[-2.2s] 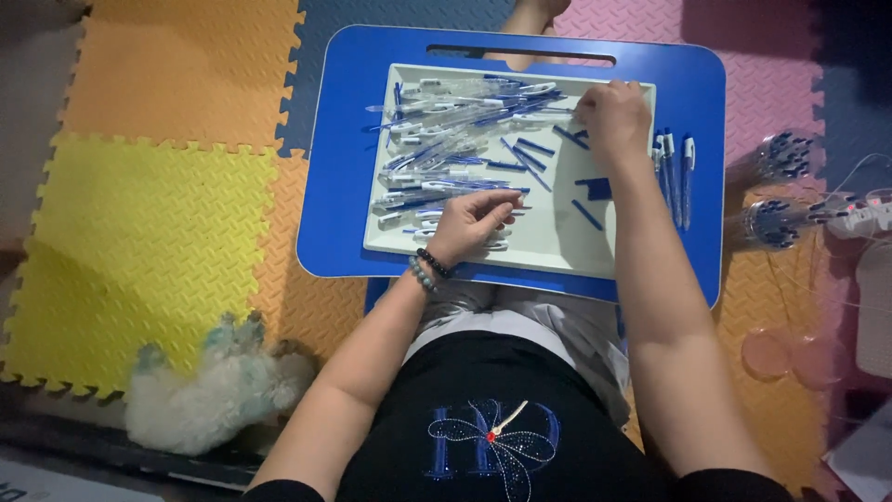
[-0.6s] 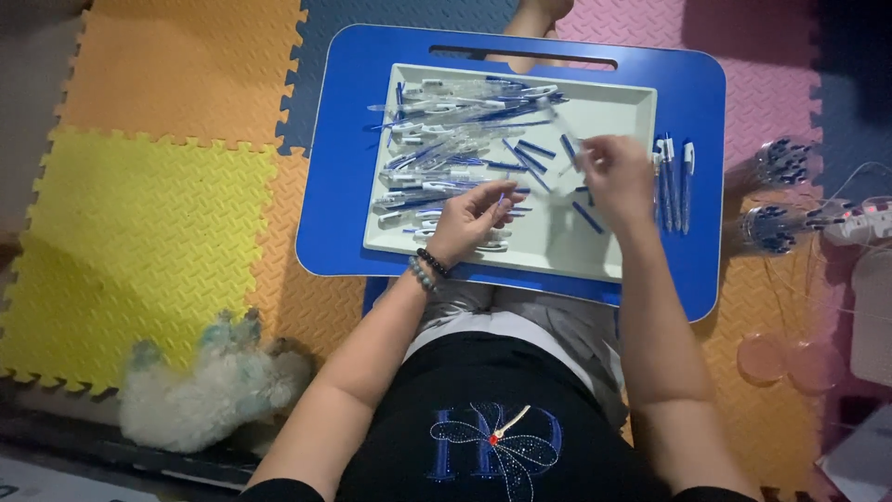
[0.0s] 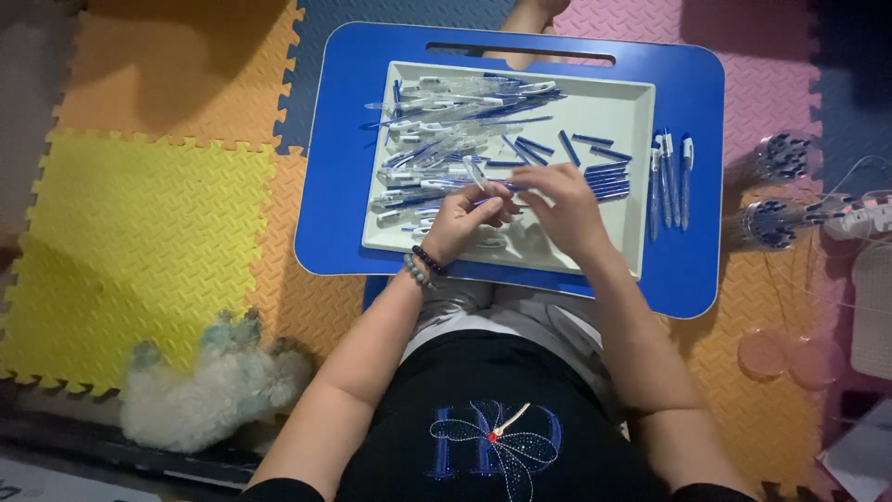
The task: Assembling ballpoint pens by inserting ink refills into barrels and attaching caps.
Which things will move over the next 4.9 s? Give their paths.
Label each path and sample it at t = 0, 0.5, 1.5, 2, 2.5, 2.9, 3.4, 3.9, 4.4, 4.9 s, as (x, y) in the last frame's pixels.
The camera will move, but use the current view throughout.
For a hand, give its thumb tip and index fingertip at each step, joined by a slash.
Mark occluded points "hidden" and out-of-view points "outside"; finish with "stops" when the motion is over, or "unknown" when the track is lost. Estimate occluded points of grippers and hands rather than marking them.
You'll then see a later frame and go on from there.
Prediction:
clear pen barrel with white clip: (482, 184) (498, 192) (516, 193) (518, 195) (512, 192) (504, 193) (501, 194) (511, 189) stops
thin blue ink refill: (521, 158) (521, 158) (521, 158) (521, 158) (521, 158) (521, 158) (519, 157) (538, 139) (552, 109) (537, 126)
thin blue ink refill: (507, 185) (552, 195) stops
left hand: (500, 199)/(508, 187) (504, 201)/(508, 176) (518, 219)/(518, 199) (518, 221)/(520, 200) (516, 215)/(518, 197) (508, 211)/(507, 177) (503, 208)/(504, 178) (506, 216)/(512, 183) (504, 219)/(511, 185) (500, 221)/(512, 185)
right hand: (519, 192)/(508, 180) (586, 169)/(585, 164) (532, 145)/(532, 142) (537, 150)/(534, 145) (544, 156)/(541, 149) (565, 169)/(562, 156) (536, 171)/(532, 157) (540, 146)/(556, 90) (538, 134)/(584, 54) (533, 140)/(552, 76)

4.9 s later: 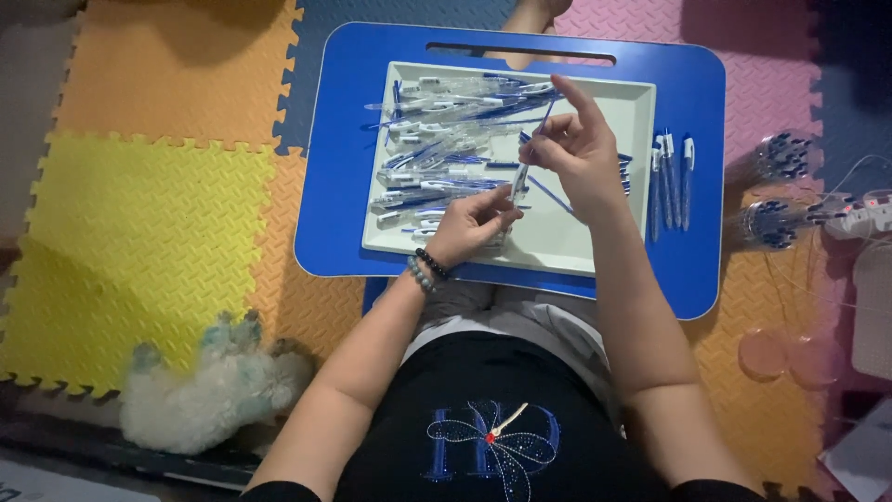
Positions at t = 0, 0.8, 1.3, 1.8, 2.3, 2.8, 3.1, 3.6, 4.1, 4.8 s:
clear pen barrel with white clip: (517, 191) (517, 188) (516, 190) (517, 186) (516, 184) (515, 183) (519, 181) (526, 191) (481, 155) (573, 143)
thin blue ink refill: (541, 128) hidden hidden hidden hidden hidden hidden (607, 110) (544, 201) (544, 201)
left hand: (503, 222)/(515, 187) (510, 215)/(513, 184) (511, 216)/(513, 182) (510, 212)/(515, 179) (508, 209)/(514, 178) (510, 208)/(516, 176) (511, 208)/(516, 175) (515, 209)/(525, 172) (499, 157)/(466, 136) (515, 167)/(522, 155)
right hand: (536, 142)/(556, 77) (543, 150)/(533, 135) (544, 148)/(534, 138) (537, 136)/(527, 143) (530, 148)/(528, 147) (528, 148)/(522, 146) (539, 131)/(535, 127) (659, 103)/(652, 99) (549, 191)/(557, 147) (621, 123)/(611, 116)

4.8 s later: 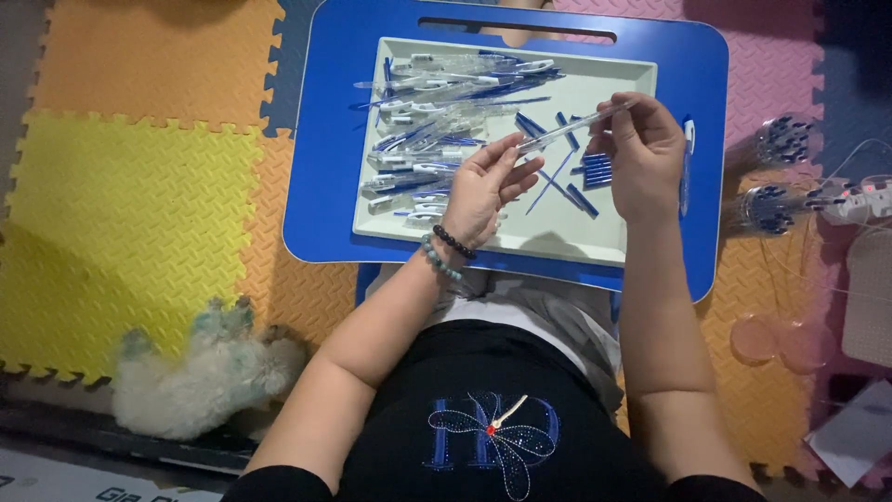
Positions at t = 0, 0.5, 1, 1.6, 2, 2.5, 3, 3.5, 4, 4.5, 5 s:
clear pen barrel with white clip: (571, 125) (581, 129) (584, 127) (567, 141) (561, 137) (490, 137) (514, 155) (529, 163) stops
left hand: (512, 149)/(518, 137) (470, 137)/(477, 124) (488, 153)/(493, 145) (515, 176)/(516, 153) (512, 166)/(514, 143) (484, 152)/(488, 137) (510, 185)/(513, 157) (516, 195)/(523, 168) stops
right hand: (623, 105)/(612, 97) (610, 113)/(606, 110) (600, 121)/(605, 118) (596, 122)/(597, 115) (590, 120)/(588, 114) (540, 154)/(537, 149) (562, 133)/(554, 117) (572, 111)/(573, 103) (566, 116)/(566, 109) (558, 133)/(556, 126) (575, 137)/(583, 127)

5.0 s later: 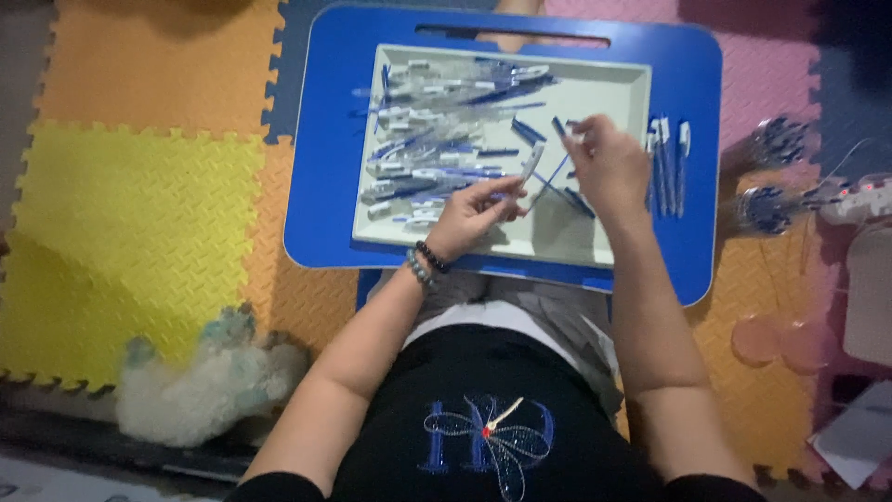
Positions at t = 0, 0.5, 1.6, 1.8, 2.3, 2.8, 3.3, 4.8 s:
thin blue ink refill: (549, 181) hidden (580, 110) (571, 113) hidden hidden hidden hidden
right hand: (570, 143)/(578, 134) (555, 159)/(563, 136) (612, 71)/(637, 52) (600, 69)/(621, 52) (537, 131)/(538, 122) (547, 127)/(542, 132) (553, 123)/(539, 128) (515, 197)/(524, 178)

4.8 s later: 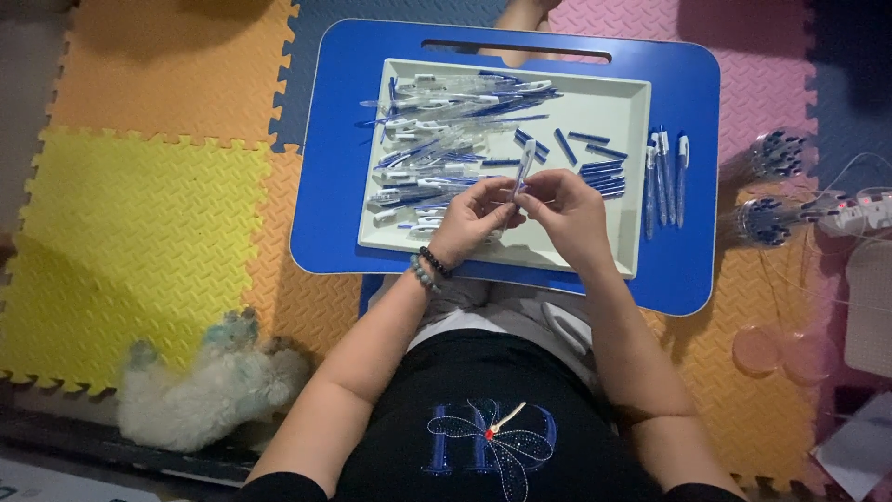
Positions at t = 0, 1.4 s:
right hand: (519, 202)/(528, 184) (575, 122)/(591, 102)

